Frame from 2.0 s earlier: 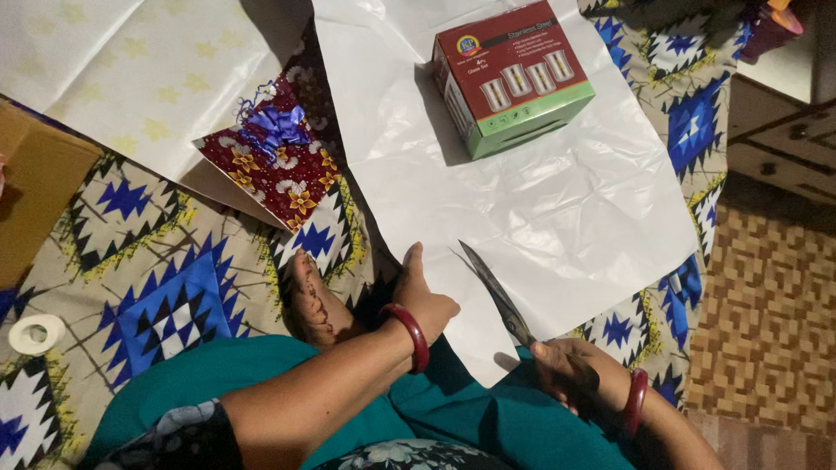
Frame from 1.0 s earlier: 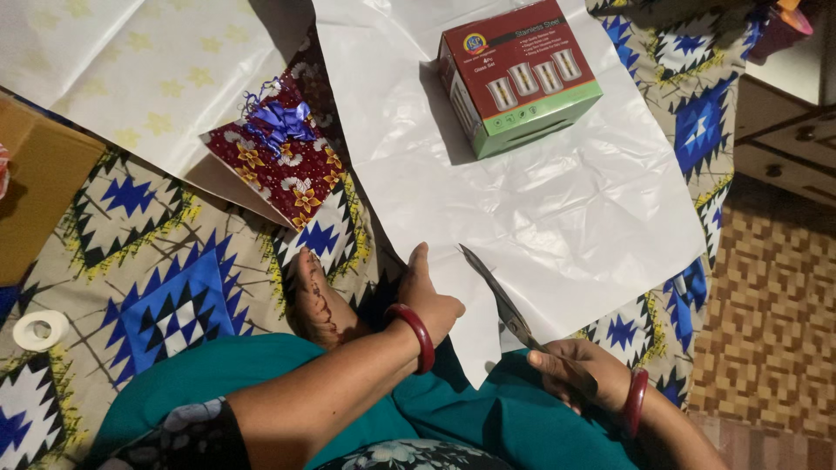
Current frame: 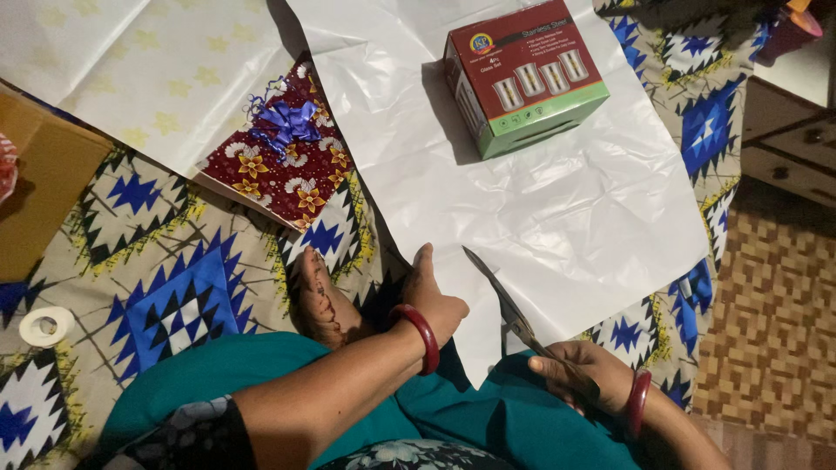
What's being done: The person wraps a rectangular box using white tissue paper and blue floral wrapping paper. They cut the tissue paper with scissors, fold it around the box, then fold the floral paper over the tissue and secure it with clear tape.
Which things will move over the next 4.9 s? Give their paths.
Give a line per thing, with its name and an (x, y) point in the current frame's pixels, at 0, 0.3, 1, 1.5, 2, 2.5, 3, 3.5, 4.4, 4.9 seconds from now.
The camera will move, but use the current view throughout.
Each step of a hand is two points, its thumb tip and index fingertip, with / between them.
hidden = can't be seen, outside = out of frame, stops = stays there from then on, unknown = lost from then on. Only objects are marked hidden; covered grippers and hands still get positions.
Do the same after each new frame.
metal scissors: (519, 326) (518, 325) (513, 321) (507, 316) (506, 314) (506, 316) (505, 316) (497, 295) stops
right hand: (532, 357)/(562, 386) (530, 357)/(560, 383) (533, 345)/(555, 380) (520, 330)/(541, 372) (515, 333)/(540, 367) (513, 338)/(541, 368) (513, 334)/(540, 366) (509, 304)/(523, 348) (496, 308)/(516, 341) (493, 314)/(519, 340)

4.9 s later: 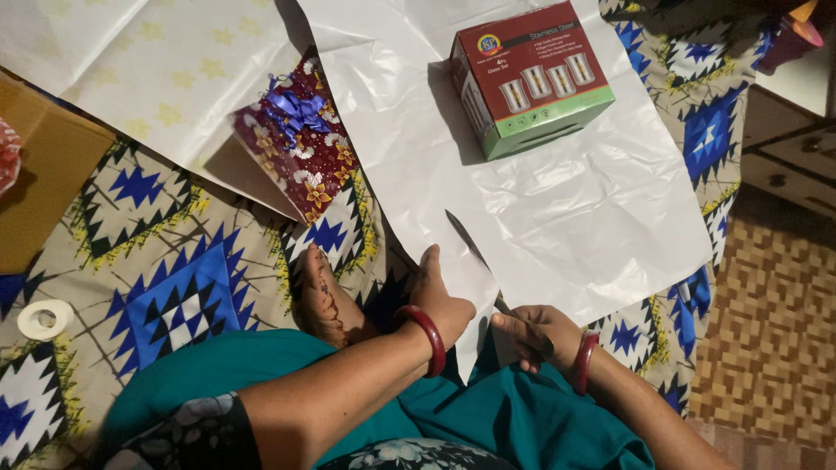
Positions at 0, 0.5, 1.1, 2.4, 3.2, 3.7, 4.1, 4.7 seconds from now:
metal scissors: (498, 296) (501, 297) (495, 289) (490, 287) (487, 280) (487, 280) (488, 278) (478, 262)
left hand: (464, 307)/(432, 245) (423, 239)/(413, 201) (402, 229)/(398, 187) stops
right hand: (495, 313)/(520, 339) (493, 310)/(518, 340) (497, 302)/(518, 342) (488, 299)/(509, 334) (485, 290)/(484, 327) (481, 294)/(505, 327) (489, 285)/(495, 325) (473, 271)/(464, 296)

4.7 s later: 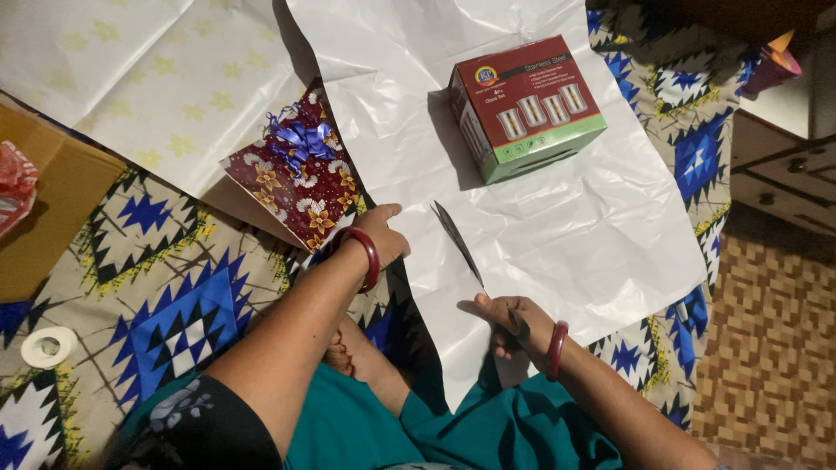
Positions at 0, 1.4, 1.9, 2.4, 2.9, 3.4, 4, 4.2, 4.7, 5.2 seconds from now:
metal scissors: (481, 282) (480, 285) (471, 268) (471, 270) (470, 270) (469, 270) (467, 263) (465, 263) (469, 259) (461, 249)
left hand: (406, 252)/(397, 208) (407, 253)/(399, 208) (407, 253)/(399, 209) (406, 255)/(397, 210) (407, 254)/(399, 210) (406, 253)/(398, 209) (407, 253)/(399, 209) (407, 254)/(397, 209) (432, 224)/(411, 194) (398, 218)/(376, 177)
right hand: (477, 291)/(468, 315) (480, 294)/(484, 329) (474, 276)/(486, 309) (468, 283)/(491, 311) (465, 287)/(493, 310) (468, 284)/(491, 310) (464, 278)/(491, 305) (463, 279)/(487, 304) (473, 273)/(494, 305) (470, 262)/(488, 301)

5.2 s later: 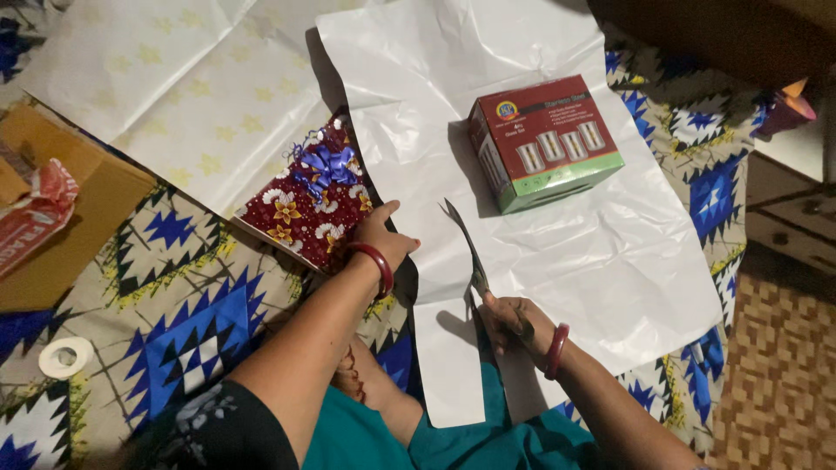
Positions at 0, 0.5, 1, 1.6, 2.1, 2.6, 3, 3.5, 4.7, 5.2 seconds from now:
metal scissors: (479, 278) (474, 267) (473, 268) (472, 269) (470, 263) (464, 248) (465, 248) (466, 250) (466, 243) (460, 231)
right hand: (488, 292)/(505, 331) (470, 280)/(489, 315) (466, 285)/(490, 314) (463, 287)/(489, 312) (470, 276)/(486, 311) (458, 265)/(478, 298) (454, 270)/(479, 296) (452, 272)/(480, 296) (466, 260)/(481, 294) (463, 246)/(475, 282)

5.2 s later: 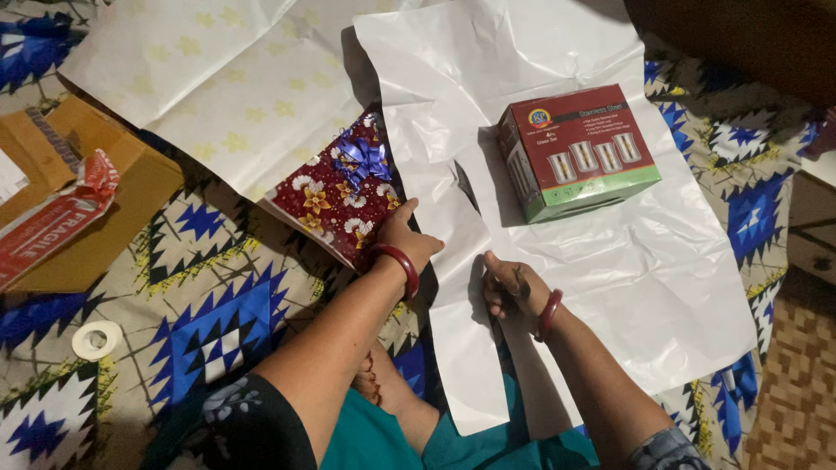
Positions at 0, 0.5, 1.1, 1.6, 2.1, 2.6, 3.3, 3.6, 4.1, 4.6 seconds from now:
metal scissors: (486, 235) (486, 232) (486, 233) (484, 230) (488, 226) (482, 215) (476, 213) (476, 213) (469, 190) (469, 187)
right hand: (489, 250)/(498, 287) (486, 252)/(498, 287) (478, 259)/(500, 287) (485, 246)/(498, 283) (502, 237)/(481, 256) (489, 225)/(467, 249) (471, 228)/(462, 247) (474, 227)/(462, 247) (473, 201)/(462, 234) (466, 205)/(461, 240)

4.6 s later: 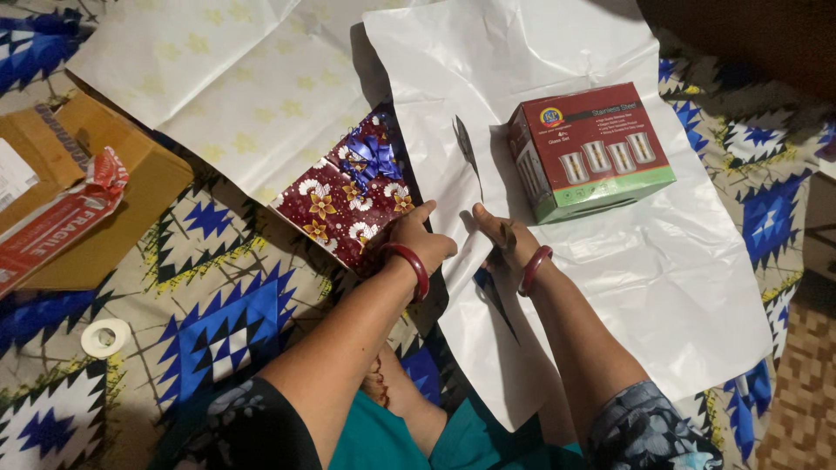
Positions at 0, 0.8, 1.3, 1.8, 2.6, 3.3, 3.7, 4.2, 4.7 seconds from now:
metal scissors: (479, 187) (480, 184) (477, 169) (476, 171) (472, 148) (467, 137) (465, 126) (461, 128) (458, 113)
left hand: (450, 250)/(431, 205) (451, 250)/(433, 205) (451, 250)/(433, 204) (451, 252)/(433, 207) (452, 255)/(434, 212) (453, 255)/(436, 215) (451, 255)/(440, 222) stops
right hand: (477, 205)/(470, 240) (478, 205)/(475, 237) (474, 190)/(468, 214) (466, 191)/(481, 220) (469, 163)/(462, 188) (470, 152)/(483, 190) (466, 138)/(482, 176) (461, 142)/(480, 176) (458, 127)/(477, 162)

